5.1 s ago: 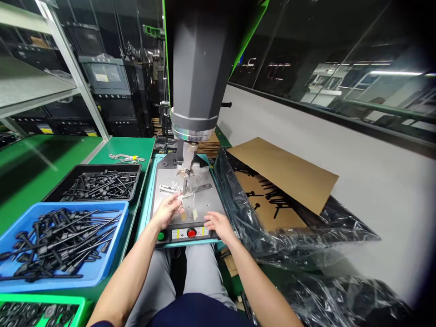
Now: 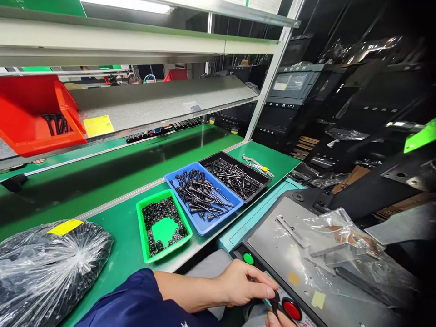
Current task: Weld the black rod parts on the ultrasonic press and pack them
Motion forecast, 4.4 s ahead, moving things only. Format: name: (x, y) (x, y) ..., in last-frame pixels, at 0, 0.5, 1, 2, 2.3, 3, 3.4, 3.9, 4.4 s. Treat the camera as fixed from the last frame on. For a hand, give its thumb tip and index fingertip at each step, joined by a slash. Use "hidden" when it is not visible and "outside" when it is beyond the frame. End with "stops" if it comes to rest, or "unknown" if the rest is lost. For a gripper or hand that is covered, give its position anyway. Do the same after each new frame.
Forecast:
black rod with round head: (275, 306) (286, 313) (285, 318) outside outside (357, 262) (355, 246) (349, 245) (345, 244)
clear plastic film: (347, 250) (347, 250) (347, 250) (347, 250) (356, 246) (351, 243) (340, 239) (341, 244) (328, 242)
left hand: (278, 297)/(277, 287) (288, 304)/(287, 298) (290, 312)/(282, 306) (308, 230)/(299, 211) (323, 235)/(313, 217) (331, 219)/(342, 224) (332, 221)/(333, 224) (327, 221)/(323, 222) (327, 225)/(316, 223)

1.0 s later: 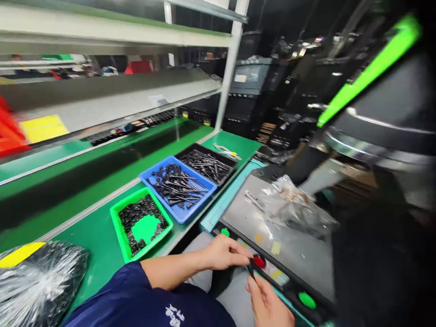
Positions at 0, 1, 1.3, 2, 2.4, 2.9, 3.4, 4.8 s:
black rod with round head: (251, 272) (335, 286) (319, 262) (297, 214) (295, 203) (292, 203) stops
clear plastic film: (294, 207) (294, 207) (295, 203) (291, 202) (285, 200) (286, 204) (278, 205) (285, 202)
left hand: (252, 265)/(249, 263) (264, 199)/(257, 185) (274, 200)/(268, 188) (278, 186)/(284, 189) (278, 188)/(279, 190) (275, 188)/(273, 190) (276, 192)/(269, 192) (274, 190)/(263, 183)

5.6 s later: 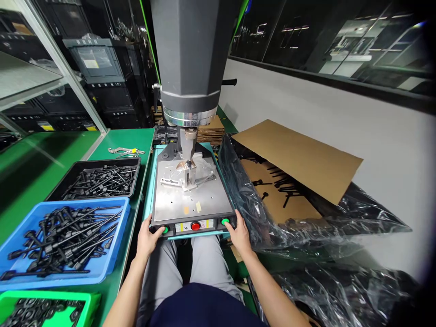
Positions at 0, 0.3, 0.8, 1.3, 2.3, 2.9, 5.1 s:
black rod with round head: (189, 173) (189, 173) (189, 173) (189, 173) (188, 173) (198, 198) (96, 252)
left hand: (163, 225)/(152, 213) (162, 227)/(152, 213) (164, 228)/(153, 213) (159, 214)/(148, 204) (173, 177)/(172, 180) (173, 178)/(171, 180) outside
right hand: (227, 221)/(235, 210) (227, 222)/(236, 210) (226, 222)/(236, 210) (227, 221)/(235, 210) (192, 170)/(194, 163) (197, 189)/(195, 184) unknown

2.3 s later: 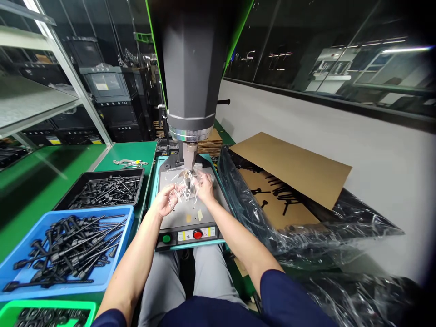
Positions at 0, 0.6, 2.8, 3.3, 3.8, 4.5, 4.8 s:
black rod with round head: (190, 182) (200, 206) (105, 253) stops
small black cap: hidden hidden hidden outside (169, 245) (179, 242) (181, 243)
left hand: (176, 185)/(175, 188) (176, 186)/(174, 189) outside outside (168, 245)/(168, 240) (177, 241)/(177, 236) (179, 242)/(180, 238)
right hand: (194, 179)/(196, 173) (199, 197)/(197, 192) unknown

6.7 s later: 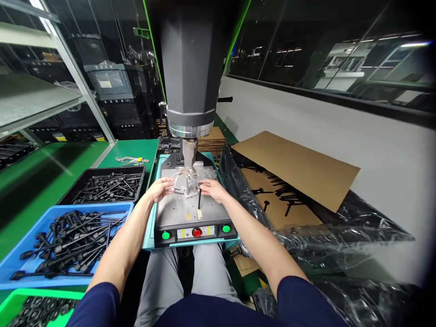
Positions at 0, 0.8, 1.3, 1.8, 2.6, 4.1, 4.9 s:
black rod with round head: (200, 197) (188, 180) stops
left hand: (175, 184)/(173, 181) (175, 179)/(173, 175) (173, 180)/(172, 174) (172, 178)/(169, 168) (171, 181)/(168, 172) (165, 232)/(156, 221) (167, 236)/(156, 221)
right hand: (197, 186)/(199, 183) (188, 172)/(188, 167) (195, 171)/(195, 165) (202, 156)/(203, 154) (200, 176)/(202, 178) (229, 227)/(234, 214) (226, 229)/(237, 214)

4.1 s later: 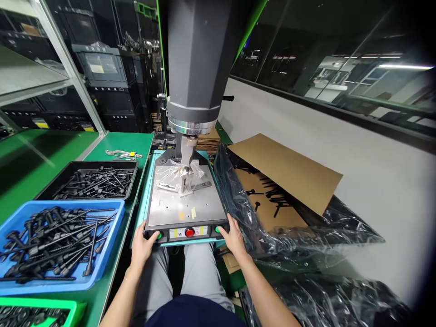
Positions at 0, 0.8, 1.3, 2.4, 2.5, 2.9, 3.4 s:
black rod with round head: (185, 180) (185, 180) (185, 180) (186, 179) (185, 180) (187, 178) (192, 216)
clear plastic film: (183, 175) (183, 175) (183, 175) (178, 184) (178, 185) (174, 181) (182, 180)
left hand: (157, 231)/(147, 219) (158, 235)/(147, 219) (157, 205)/(147, 194) (167, 189)/(165, 190) (166, 187)/(164, 188) (162, 186)/(160, 188) (163, 209)/(159, 196)
right hand: (221, 226)/(227, 213) (218, 228)/(229, 213) (218, 228)/(229, 213) (188, 174)/(189, 171) (186, 171)/(188, 167) (190, 175)/(189, 173) (185, 218)/(186, 210)

